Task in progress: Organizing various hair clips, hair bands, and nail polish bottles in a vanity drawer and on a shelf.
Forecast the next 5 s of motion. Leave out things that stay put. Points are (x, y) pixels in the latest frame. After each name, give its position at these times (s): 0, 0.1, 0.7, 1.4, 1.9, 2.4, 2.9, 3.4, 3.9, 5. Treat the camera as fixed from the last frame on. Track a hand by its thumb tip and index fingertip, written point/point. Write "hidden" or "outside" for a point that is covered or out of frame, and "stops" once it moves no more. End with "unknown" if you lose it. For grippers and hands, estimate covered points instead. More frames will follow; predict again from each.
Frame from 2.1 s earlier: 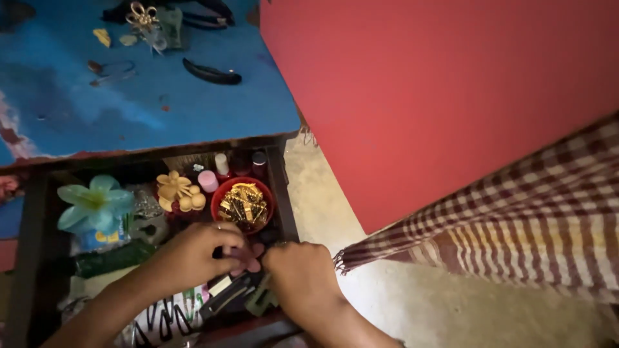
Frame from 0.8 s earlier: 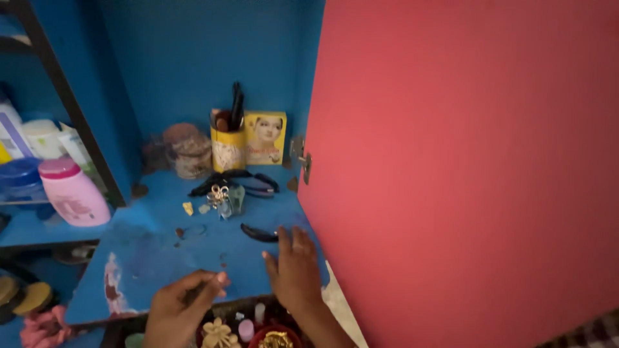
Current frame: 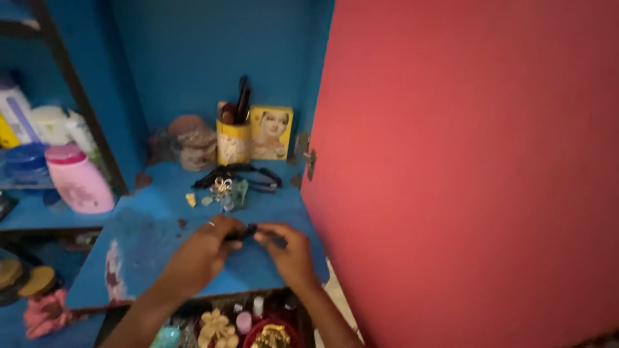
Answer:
curved black barrette: (243, 233) (232, 226) outside outside outside hidden hidden hidden hidden hidden
teal double-ring claw clip: (240, 192) (240, 192) (240, 192) (240, 192) (240, 192) (240, 192) (240, 192) (240, 192) (241, 192) (204, 265)
left hand: (234, 244)/(238, 228) (227, 242)/(232, 224) outside/(178, 331) outside outside/(205, 342) outside (186, 281)/(191, 266) (240, 228)/(241, 207) (234, 206)/(238, 178) (190, 280)/(186, 253)
right hand: (257, 237)/(259, 227) (257, 233)/(259, 223) outside outside (242, 342)/(243, 334) outside/(238, 347) (254, 278)/(258, 268) (251, 231)/(258, 212) (250, 227)/(260, 208) (198, 276)/(213, 253)

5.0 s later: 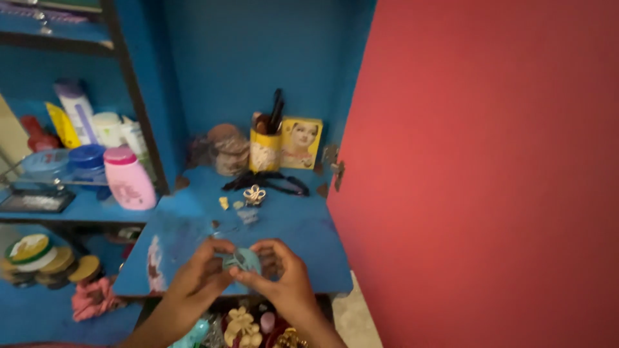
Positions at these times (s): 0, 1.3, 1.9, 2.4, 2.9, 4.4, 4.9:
teal double-ring claw clip: (243, 262) outside hidden hidden hidden hidden hidden
small yellow hair clip: (223, 202) (223, 202) (223, 202) (223, 202) (231, 207) (243, 234) (266, 229)
left hand: (229, 275)/(227, 249) outside (225, 238)/(228, 228) (247, 222)/(249, 208) (225, 204)/(233, 200) (241, 234)/(241, 229) (196, 214)/(198, 209)
right hand: (237, 272)/(251, 251) outside (270, 242)/(281, 221) (265, 244)/(270, 226) (265, 244)/(272, 228) (252, 229)/(242, 230) (275, 221)/(274, 219)

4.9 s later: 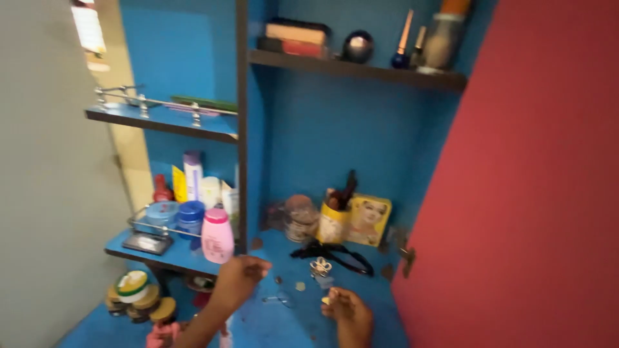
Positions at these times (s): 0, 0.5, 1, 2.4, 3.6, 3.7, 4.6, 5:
small yellow hair clip: (326, 301) (312, 299) (314, 294) (314, 309) (315, 322) (316, 322) hidden hidden
small pale round button: (300, 286) (300, 286) (298, 283) (312, 299) (314, 311) (316, 312) outside outside
small brown hair ornament: (278, 280) (278, 280) hidden hidden (303, 311) (306, 315) hidden hidden
silver safety pin: (274, 300) hidden hidden (298, 293) (308, 317) (310, 319) hidden hidden
left hand: (265, 274)/(266, 268) (267, 305)/(268, 304) (297, 285)/(298, 279) (298, 285)/(304, 280) (304, 298)/(311, 293) (312, 297)/(320, 293) outside outside
right hand: (334, 292)/(332, 290) (313, 297)/(313, 290) (317, 293)/(316, 287) (326, 289)/(309, 287) (335, 301)/(317, 300) (340, 303)/(319, 300) outside outside

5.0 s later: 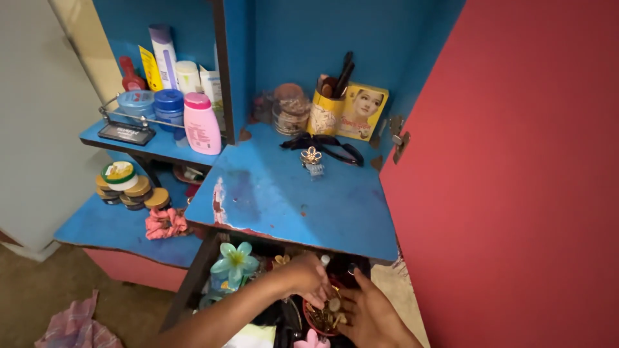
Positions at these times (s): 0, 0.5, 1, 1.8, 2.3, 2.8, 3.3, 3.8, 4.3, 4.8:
thin black hair elastic: hidden hidden hidden hidden (276, 184) (268, 199) stops
gold wire flower claw clip: (310, 156) (310, 156) (310, 156) (310, 156) (310, 156) (310, 156) (298, 141) (270, 264) (283, 296) (288, 305)
small light blue claw clip: (315, 170) (315, 170) (315, 170) (315, 170) (315, 170) (315, 170) (313, 170) (300, 276) (291, 324) (295, 332)
left hand: (323, 286)/(326, 288) (310, 275)/(314, 282) (304, 269)/(306, 279) (287, 198)/(286, 196) (278, 177)/(285, 178) (267, 173)/(275, 161) (304, 171)/(307, 168) (287, 286)/(286, 265) (286, 316)/(293, 287) (279, 304)/(284, 290)
right hand: (354, 268)/(328, 294) (323, 337)/(330, 324) (337, 319)/(334, 312) (322, 239)/(326, 233) (299, 242)/(299, 225) (320, 209)/(325, 193) (309, 180)/(320, 167) (301, 290)/(312, 270) (296, 338)/(297, 316) (297, 336)/(297, 333)

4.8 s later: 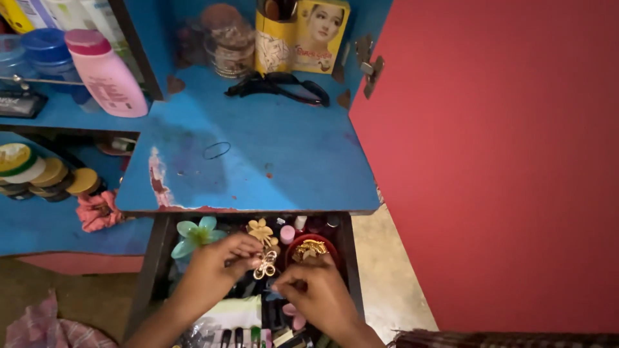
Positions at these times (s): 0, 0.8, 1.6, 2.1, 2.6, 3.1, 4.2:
slim black hair clip: (241, 89) (241, 89) (257, 83) (245, 119) (225, 108) (217, 143) (271, 307)
black claw hair clip: (260, 83) (260, 83) (260, 83) (264, 118) (264, 115) (269, 123) (335, 302)
left hand: (256, 262)/(259, 247) (258, 213)/(257, 208) (272, 112)/(270, 87) (242, 132)/(249, 125) (206, 109)/(210, 94) (187, 152)/(198, 147) (300, 311)/(306, 296)
right hand: (281, 289)/(281, 287) (308, 209)/(305, 200) (277, 128)/(284, 109) (276, 130)/(277, 108) (291, 125)/(285, 109) (288, 135)/(294, 128) (357, 304)/(349, 286)

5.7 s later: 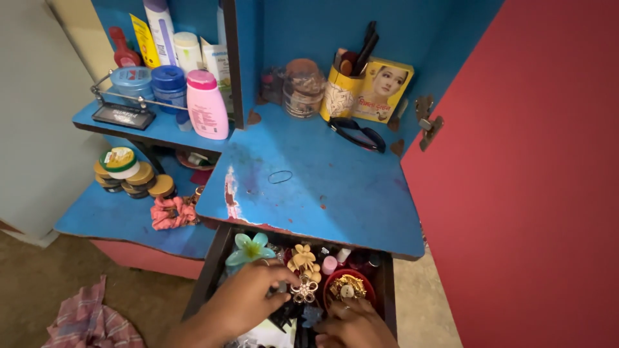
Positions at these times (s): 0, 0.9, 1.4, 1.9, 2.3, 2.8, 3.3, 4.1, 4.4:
left hand: (287, 299)/(298, 280) (324, 342)/(329, 333) (213, 226)/(218, 237) outside (89, 227)/(86, 209) (337, 333)/(334, 325) (335, 265)/(340, 247) (349, 165)/(346, 148) (352, 142)/(358, 114)
right hand: (323, 345)/(317, 327) (346, 296)/(347, 294) (281, 242)/(282, 238) (264, 295)/(268, 289) (336, 331)/(338, 332) (347, 338)/(348, 331) (356, 264)/(356, 259) (343, 187)/(352, 177) (350, 186)/(357, 175)

